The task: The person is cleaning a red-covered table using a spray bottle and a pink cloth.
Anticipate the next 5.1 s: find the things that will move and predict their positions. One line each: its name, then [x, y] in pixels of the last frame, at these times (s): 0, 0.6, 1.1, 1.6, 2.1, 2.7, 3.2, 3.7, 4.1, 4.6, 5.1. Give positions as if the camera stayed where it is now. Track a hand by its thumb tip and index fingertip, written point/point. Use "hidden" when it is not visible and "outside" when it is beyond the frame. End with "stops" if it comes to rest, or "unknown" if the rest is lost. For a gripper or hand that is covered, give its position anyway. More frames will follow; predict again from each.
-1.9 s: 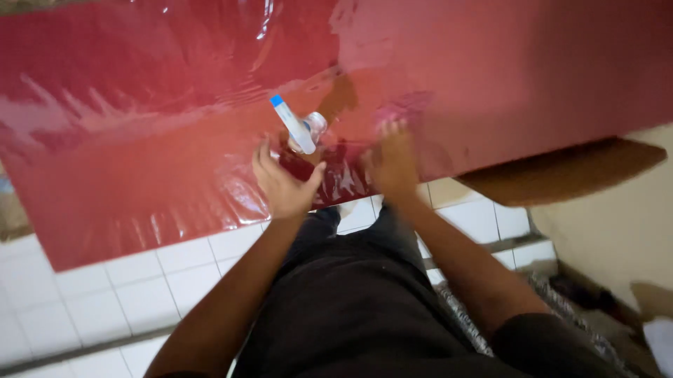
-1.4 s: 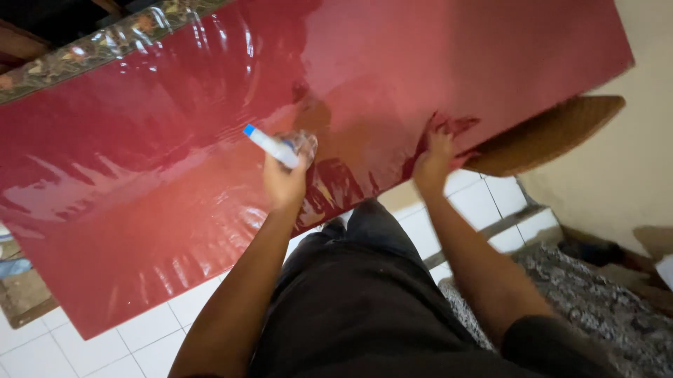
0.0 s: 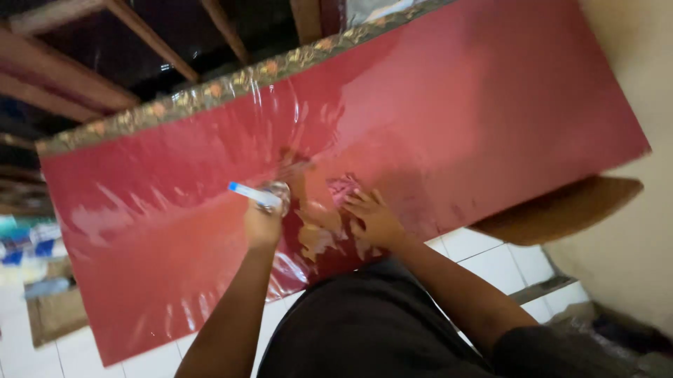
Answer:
clear spray bottle with white and blue trigger head: [268, 198] [456, 271] [506, 311] [519, 304] [473, 271] [351, 273] [327, 287] [395, 279] [483, 290] [512, 318] [485, 334]
left hand: [285, 196]/[281, 189] [414, 270]/[431, 217] [372, 223]/[377, 199] [347, 238]/[343, 218] [320, 252]/[313, 236] [188, 284]/[209, 263] [164, 312]/[187, 287] [209, 257]/[238, 241] [268, 218]/[294, 209] [362, 185]/[383, 184] [508, 176]/[532, 186]
right hand: [354, 223]/[347, 200] [477, 270]/[494, 249] [563, 320]/[575, 300] [578, 297]/[574, 278] [502, 249]/[491, 229] [336, 260]/[321, 246] [313, 281]/[297, 275] [397, 260]/[385, 238] [502, 267]/[509, 248] [535, 303]/[534, 286] [501, 327]/[505, 298]

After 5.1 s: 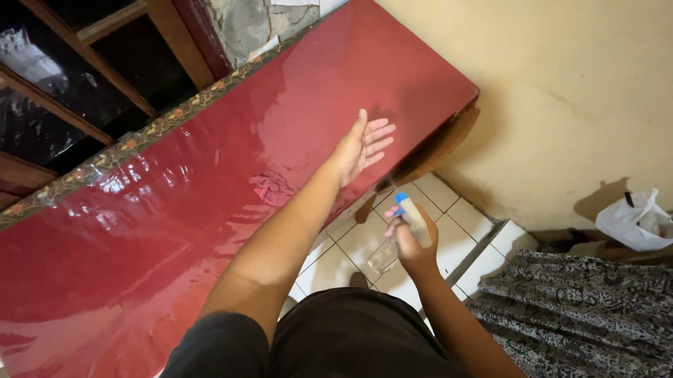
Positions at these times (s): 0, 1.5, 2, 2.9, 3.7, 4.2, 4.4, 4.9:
clear spray bottle with white and blue trigger head: [397, 239] [236, 284] [150, 319] [264, 164] [252, 159] [252, 159] [252, 159] [269, 161]
pink cloth: [273, 190] [273, 190] [273, 190] [273, 190] [276, 229] [287, 229] [352, 193] [354, 183]
left hand: [360, 111]/[387, 120] [173, 264]/[194, 247] [97, 298]/[128, 273] [243, 226]/[244, 217] [278, 238]/[247, 215] [272, 243]/[270, 223] [275, 230]/[273, 215] [288, 176]/[281, 168]
right hand: [402, 225]/[397, 202] [282, 259]/[267, 254] [221, 277]/[200, 278] [303, 153]/[302, 136] [312, 220]/[307, 208] [301, 238]/[287, 220] [336, 202]/[327, 187] [348, 185]/[339, 173]

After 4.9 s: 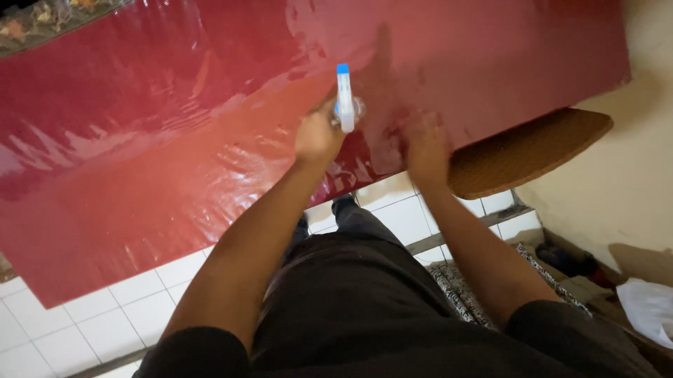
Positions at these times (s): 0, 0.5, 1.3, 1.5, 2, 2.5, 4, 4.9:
clear spray bottle with white and blue trigger head: [346, 107] [304, 75] [409, 67] stops
pink cloth: [415, 131] [388, 136] [297, 159] [221, 182] [197, 219] [242, 211] [19, 286] [20, 237]
left hand: [353, 116]/[348, 99] [302, 114]/[274, 90] [182, 231]/[173, 219] [142, 266]/[133, 256] [136, 281]/[129, 270] [150, 268]/[145, 257] [51, 304]/[51, 296] [23, 276]/[23, 268]
right hand: [413, 141]/[409, 121] [381, 155]/[374, 127] [295, 163]/[313, 131] [228, 188]/[238, 154] [223, 214]/[218, 189] [253, 196]/[266, 171] [89, 285]/[70, 264] [91, 230]/[72, 210]

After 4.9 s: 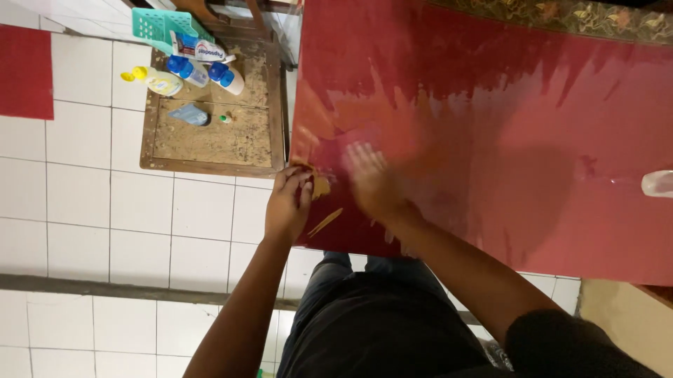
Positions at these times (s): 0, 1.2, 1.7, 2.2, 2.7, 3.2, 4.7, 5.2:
pink cloth: [347, 154] [347, 109] [345, 135] outside [528, 100] [440, 184] [620, 248] [627, 255]
left hand: [309, 185]/[308, 175] [301, 170]/[301, 161] [311, 153]/[313, 145] [320, 114]/[324, 108] [315, 142]/[317, 138] [284, 161]/[286, 157] [485, 272]/[498, 270] [557, 265]/[571, 262]
right hand: [361, 171]/[361, 144] [347, 133]/[342, 105] [380, 160]/[378, 131] [347, 41]/[338, 7] [448, 110]/[454, 85] [376, 207]/[371, 179] [574, 262]/[603, 250] [613, 281]/[622, 259]

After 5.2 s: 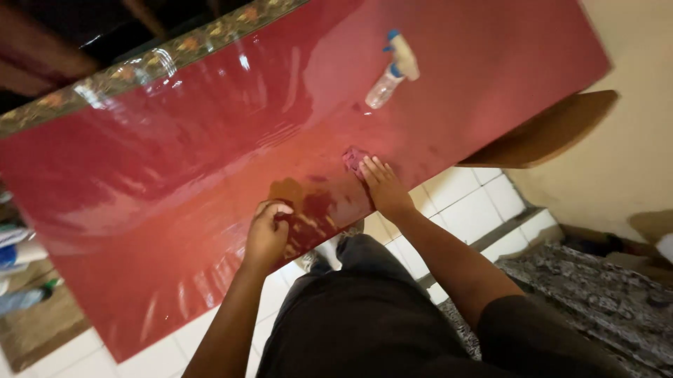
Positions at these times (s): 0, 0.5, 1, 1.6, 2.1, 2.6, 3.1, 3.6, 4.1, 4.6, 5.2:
clear spray bottle with white and blue trigger head: [390, 78] [390, 78] [390, 78] [390, 78] [320, 123] [339, 146] [443, 107] stops
pink cloth: [357, 162] [428, 130] [527, 72] [459, 45] [437, 71] [379, 84] [544, 5] outside [400, 56] [323, 99] [345, 75]
left hand: [282, 222]/[288, 212] [351, 182]/[358, 171] [415, 157]/[420, 148] [356, 134]/[309, 118] [336, 121]/[322, 113] [358, 143]/[342, 134] [451, 110]/[446, 91] [431, 147]/[409, 103] [409, 107]/[413, 73] [345, 149]/[337, 117] [240, 196]/[241, 190]
right hand: [369, 186]/[359, 167] [438, 154]/[433, 130] [530, 90]/[531, 73] [449, 77]/[450, 53] [435, 101]/[436, 79] [397, 105]/[382, 87] [546, 22]/[545, 3] [490, 21]/[489, 7] outside [353, 72]/[349, 67] [340, 107]/[338, 85]

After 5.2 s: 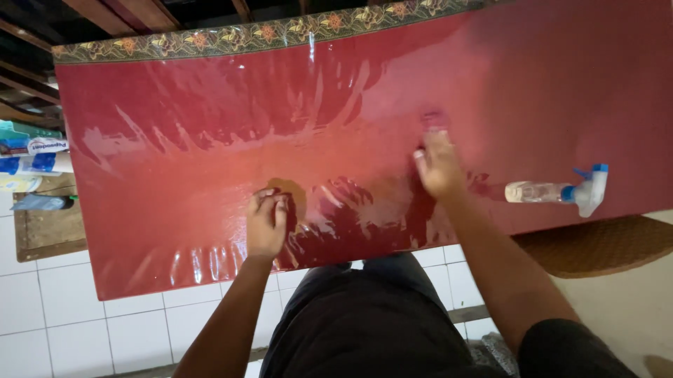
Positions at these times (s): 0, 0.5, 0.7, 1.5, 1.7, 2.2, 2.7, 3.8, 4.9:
pink cloth: [433, 128] [421, 145] [380, 138] [131, 154] [81, 183] [249, 98] [402, 104] [101, 139] [423, 118]
left hand: [281, 204]/[283, 197] [278, 204]/[279, 198] [250, 214]/[252, 207] [97, 253]/[91, 240] [89, 253]/[85, 239] [173, 188]/[172, 174] [217, 188]/[215, 175] [93, 205]/[95, 192] [396, 138]/[395, 125]
right hand: [413, 156]/[422, 134] [402, 155]/[427, 133] [360, 157]/[384, 130] [122, 192]/[127, 156] [100, 207]/[86, 185] [252, 130]/[248, 103] [387, 114]/[403, 96] [105, 174]/[100, 139] [423, 103]/[426, 82]

